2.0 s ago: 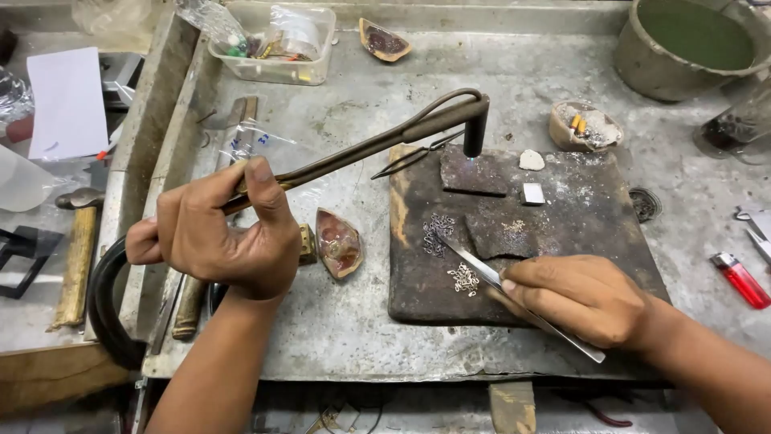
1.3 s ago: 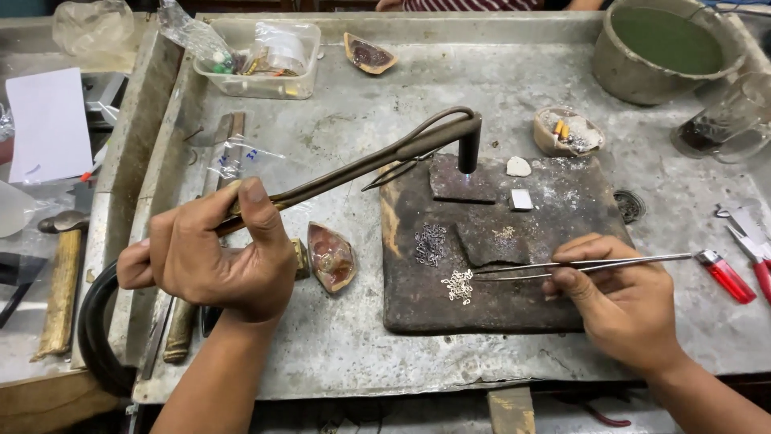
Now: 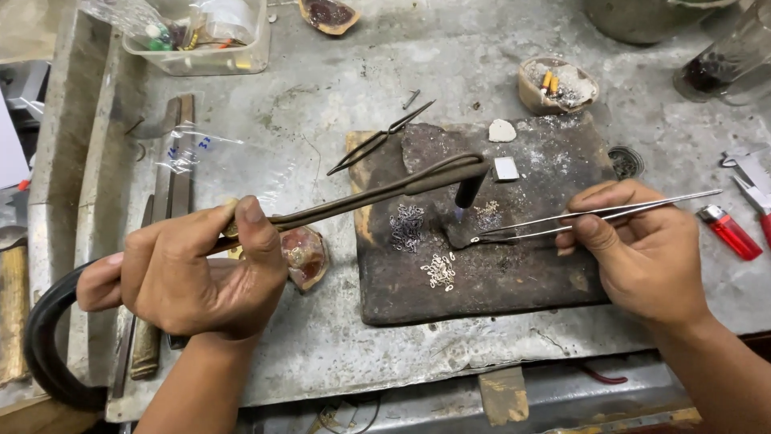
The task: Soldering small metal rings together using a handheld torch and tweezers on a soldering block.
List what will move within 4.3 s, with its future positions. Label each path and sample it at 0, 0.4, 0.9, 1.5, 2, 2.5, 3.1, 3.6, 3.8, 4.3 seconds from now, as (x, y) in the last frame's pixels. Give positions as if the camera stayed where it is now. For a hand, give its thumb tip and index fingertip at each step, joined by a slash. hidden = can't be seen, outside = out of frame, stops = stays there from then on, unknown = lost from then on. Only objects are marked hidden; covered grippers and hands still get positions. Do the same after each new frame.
brass gas torch with black hose: (301, 217) (322, 214) (307, 206) (308, 207) (310, 206) (342, 233) (361, 253) (322, 264) (337, 267) (333, 263)
long silver tweezers: (596, 217) (603, 210) (643, 217) (626, 243) (629, 240) (629, 214) (627, 206) (621, 212) stops
left hand: (239, 200)/(238, 219) (245, 201)/(234, 220) (215, 199)/(224, 210) (216, 200)/(223, 217) (218, 201)/(224, 214) (252, 223)/(252, 220) (276, 247)/(259, 235) (222, 273)/(245, 270) (238, 276)/(219, 247) (249, 247)/(278, 253)
right hand: (578, 220)/(579, 212) (571, 215)/(578, 207) (624, 224)/(621, 211) (609, 250)/(604, 239) (619, 244)/(613, 235) (604, 216)/(603, 214) (601, 213)/(597, 208) (600, 217)/(600, 209) stops

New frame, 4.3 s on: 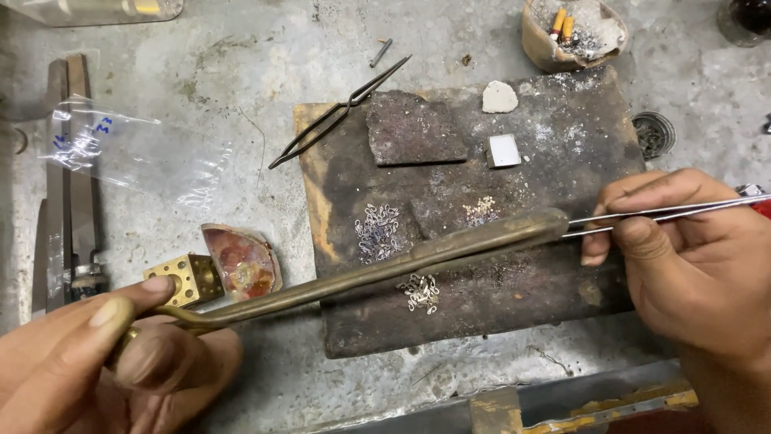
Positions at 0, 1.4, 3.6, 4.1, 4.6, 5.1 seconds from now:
brass gas torch with black hose: (275, 300) (297, 298) (278, 286) (280, 286) stops
left hand: (141, 300)/(193, 296) (166, 303)/(133, 299) (134, 293)/(115, 292) (160, 284)/(120, 280) (151, 298)/(143, 281) (182, 288)/(141, 277)

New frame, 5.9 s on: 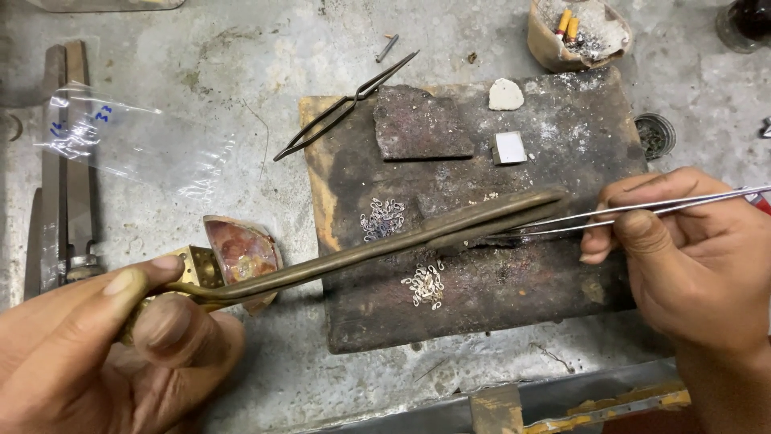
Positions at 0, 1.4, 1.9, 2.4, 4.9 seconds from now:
brass gas torch with black hose: (284, 277) (286, 278) (289, 278) (287, 277) (286, 295)
left hand: (153, 281)/(121, 272) (170, 275)/(139, 258) (166, 269)/(158, 278) (162, 281)/(114, 281) (209, 335)/(135, 289)

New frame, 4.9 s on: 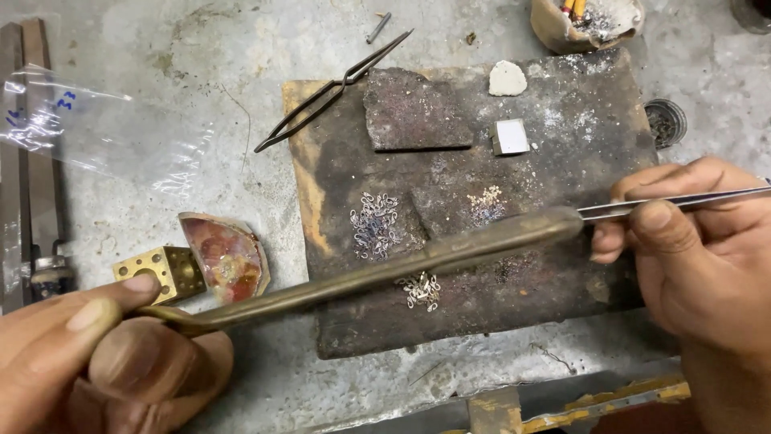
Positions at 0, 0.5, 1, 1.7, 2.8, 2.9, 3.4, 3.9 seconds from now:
brass gas torch with black hose: (271, 304) (300, 279) (272, 305) (274, 291) (280, 288) (280, 288) (285, 294) (283, 293)
long silver tweezers: (657, 204) (665, 212) (666, 203) (665, 204) (654, 190) stops
left hand: (185, 350)/(97, 304) (185, 282)/(143, 285) (104, 338)/(69, 323) (128, 289)/(82, 295) (129, 296)/(83, 299) (131, 299)/(86, 300) (158, 320)/(97, 300) (143, 310)/(96, 308)
right hand: (650, 210)/(647, 199) (646, 223)/(652, 205) (643, 211)/(645, 198) (642, 211)/(644, 202) (632, 190)/(633, 185) (632, 188)/(631, 187) (635, 188)/(636, 186) (634, 191)/(641, 190)

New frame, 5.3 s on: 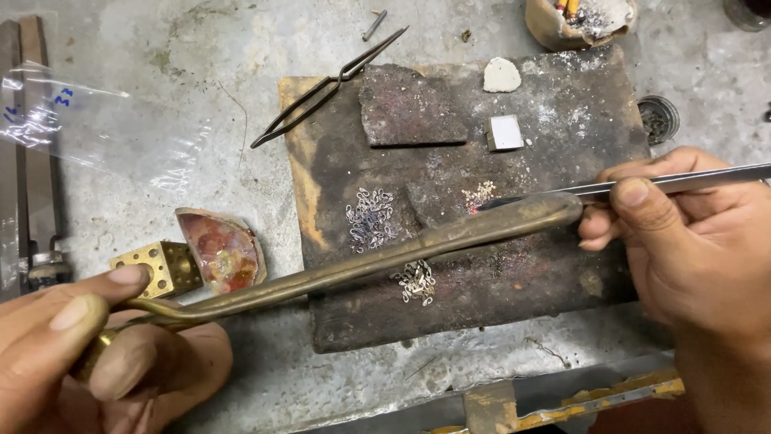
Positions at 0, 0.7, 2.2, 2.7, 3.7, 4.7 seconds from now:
brass gas torch with black hose: (270, 292) (246, 280) (211, 226) (219, 246) (231, 280) (241, 304)
long silver tweezers: (646, 186) (647, 183) (685, 131) (556, 336) (537, 322) (539, 317)
left hand: (104, 311)/(62, 299) (93, 285)/(37, 278) (4, 255)/(17, 238) (33, 255)/(64, 266) (52, 305)/(25, 290) (52, 306)/(47, 316)
right hand: (626, 184)/(624, 189) (627, 179)/(625, 188) (641, 121)/(635, 132) (584, 378)/(567, 334) (565, 367)/(543, 316) (563, 358)/(535, 303)

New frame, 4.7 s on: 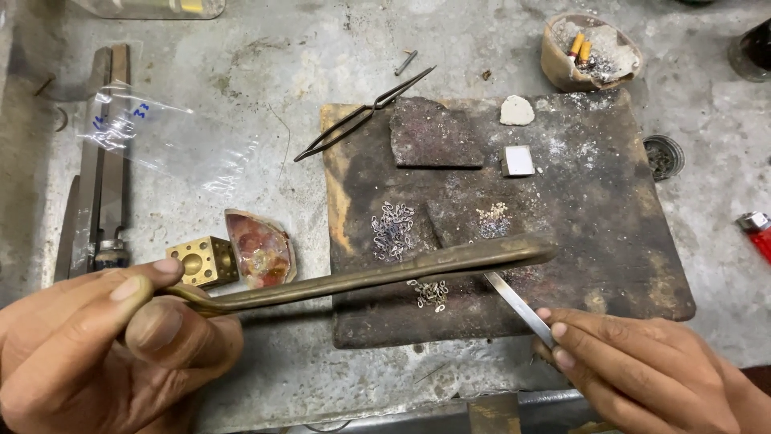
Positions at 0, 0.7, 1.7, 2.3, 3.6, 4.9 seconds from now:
left hand: (145, 278)/(141, 285) (142, 291)/(125, 287) (138, 294)/(120, 288) (136, 293)/(119, 291) (137, 286)/(120, 283) (152, 286)/(127, 288)
right hand: (572, 378)/(546, 322) (568, 377)/(557, 333) (572, 380)/(560, 334) (576, 379)/(554, 344) (572, 374)/(563, 339) (578, 386)/(559, 355)

